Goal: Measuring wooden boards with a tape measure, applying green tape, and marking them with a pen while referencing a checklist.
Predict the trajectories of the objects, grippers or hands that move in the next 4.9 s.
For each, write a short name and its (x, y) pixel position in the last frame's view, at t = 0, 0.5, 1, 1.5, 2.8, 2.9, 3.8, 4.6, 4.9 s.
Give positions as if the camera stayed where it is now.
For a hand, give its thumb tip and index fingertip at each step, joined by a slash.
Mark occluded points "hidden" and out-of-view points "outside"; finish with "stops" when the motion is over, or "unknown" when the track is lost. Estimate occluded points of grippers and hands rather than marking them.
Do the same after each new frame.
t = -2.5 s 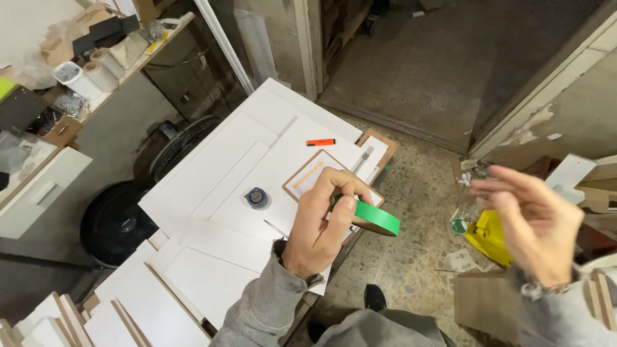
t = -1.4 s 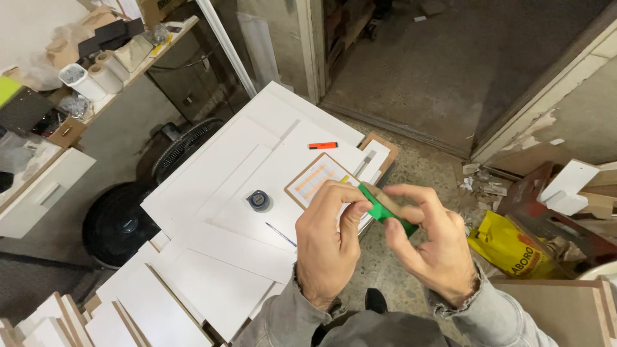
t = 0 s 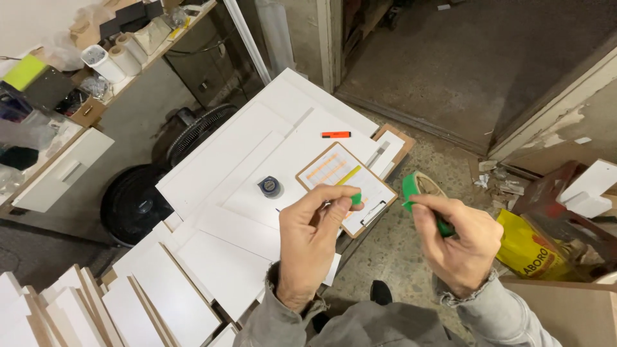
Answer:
green tape roll: (427, 202) (433, 213) (429, 216) (394, 197) (374, 215) (370, 215) (303, 191) stops
small green tape scrap: (356, 200) (381, 185) (398, 191) (359, 157) (305, 211) (309, 216) (169, 292) (176, 239) (177, 236)
long green tape strip: hidden hidden hidden (384, 200) (346, 223) (332, 228) (232, 263) (205, 221) (206, 220)
left hand: (346, 197)/(354, 193) (390, 210)/(360, 157) (417, 219)/(380, 150) (377, 198)/(354, 148) (337, 242)/(314, 210) (333, 247)/(323, 217) (215, 276)/(174, 280) (198, 229)/(178, 232) (198, 228)/(179, 229)
right hand: (415, 207)/(415, 199) (432, 214)/(432, 197) (419, 228)/(482, 172) (409, 225)/(419, 200) (365, 214)/(369, 224) (358, 214)/(360, 226) (240, 250)/(245, 250) (207, 211)/(213, 209) (208, 211)/(215, 208)

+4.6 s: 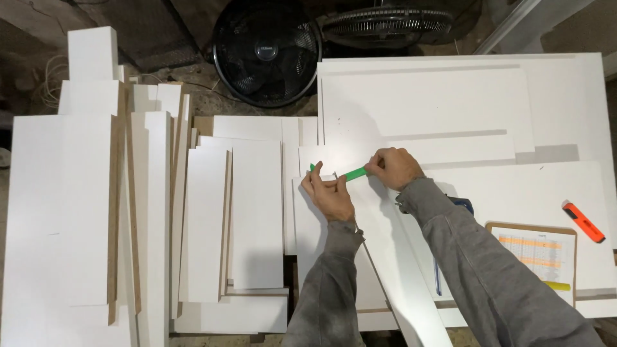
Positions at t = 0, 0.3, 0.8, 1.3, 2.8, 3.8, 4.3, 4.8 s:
small green tape scrap: (312, 168) (315, 165) (316, 167) (317, 169) hidden (371, 217) (382, 225) (385, 228)
long green tape strip: (355, 174) (355, 173) (353, 173) (354, 171) (407, 205) stops
narrow white board: (395, 260) (395, 260) (395, 260) (395, 260) (395, 260) (395, 264) (411, 272) (411, 272)
blue ballpoint pen: (438, 277) (438, 277) (438, 277) (438, 277) (451, 275) (426, 332) (455, 321) (439, 250)
left hand: (343, 180)/(321, 163) (343, 177)/(324, 159) (343, 174)/(313, 156) (338, 179)/(305, 159) (338, 227)/(329, 213) (375, 251)/(378, 225) (380, 258)/(391, 237) (381, 255)/(392, 235)
right hand: (368, 168)/(374, 170) (366, 166)/(374, 169) (362, 169)/(377, 165) (374, 165)/(374, 165) (435, 285)/(443, 288) outside/(428, 342) (450, 325)/(451, 321) (431, 248)/(430, 239)

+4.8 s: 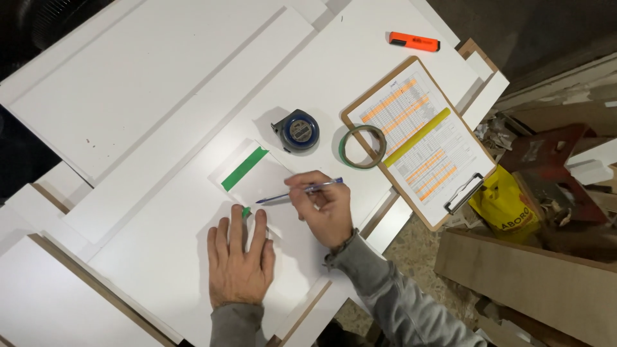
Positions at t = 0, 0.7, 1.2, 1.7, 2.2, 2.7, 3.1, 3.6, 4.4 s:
blue ballpoint pen: (300, 192) (260, 178) (256, 181) (257, 181) (259, 181) stops
right hand: (296, 193)/(291, 184) (234, 181)/(230, 177) (231, 182)/(231, 178) (232, 181)/(232, 176) (234, 181)/(234, 174) (235, 181)/(235, 175) (236, 180)/(237, 175) stops

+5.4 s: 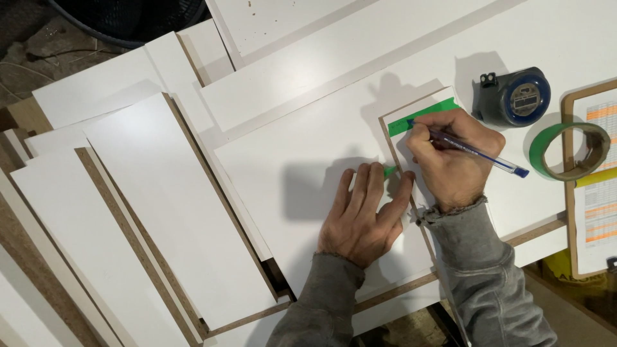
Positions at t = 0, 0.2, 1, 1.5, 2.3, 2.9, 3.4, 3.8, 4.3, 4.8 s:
blue ballpoint pen: (468, 147) (470, 148) (473, 148) (473, 149) (483, 144) (481, 145) (484, 144) stops
left hand: (398, 210)/(408, 175) (397, 208)/(407, 174) (396, 210)/(407, 173) (394, 207)/(408, 174) stops
right hand: (417, 123)/(421, 120) (420, 123)/(423, 120) (423, 122)/(426, 121) (424, 122)/(426, 123) (426, 120)/(430, 117) (426, 120)/(429, 120) (428, 119)/(431, 116) (430, 117)/(431, 120) stops

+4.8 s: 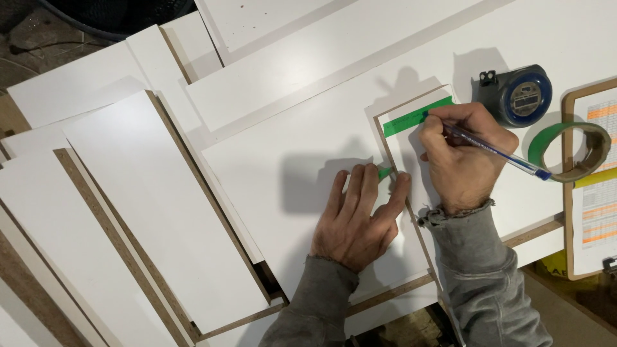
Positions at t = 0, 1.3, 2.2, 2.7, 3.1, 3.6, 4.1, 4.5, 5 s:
blue ballpoint pen: (487, 146) (499, 143) (504, 143) (505, 142) (508, 142) (491, 155) (474, 154) (481, 154) (476, 152)
right hand: (430, 115)/(432, 119) (443, 112)/(445, 113) (449, 111)/(450, 111) (452, 110)/(452, 109) (454, 109)/(454, 109) (438, 127)/(439, 124) (418, 132)/(423, 127) stops

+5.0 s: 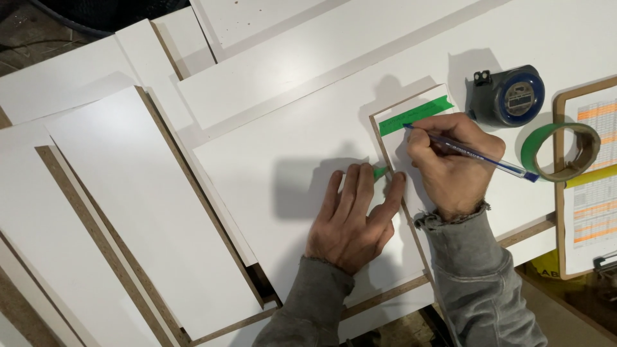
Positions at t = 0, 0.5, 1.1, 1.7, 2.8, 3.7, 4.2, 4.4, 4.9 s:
small green tape scrap: (380, 172) (378, 172) (375, 174) outside hidden hidden hidden hidden hidden
blue ballpoint pen: (470, 152) (471, 152) (485, 154) outside hidden hidden hidden outside hidden
left hand: (382, 209)/(398, 175) (382, 208)/(397, 175) (371, 201)/(398, 177) unknown
right hand: (415, 130)/(420, 125) (415, 129)/(418, 127) (438, 123)/(428, 114) outside unknown

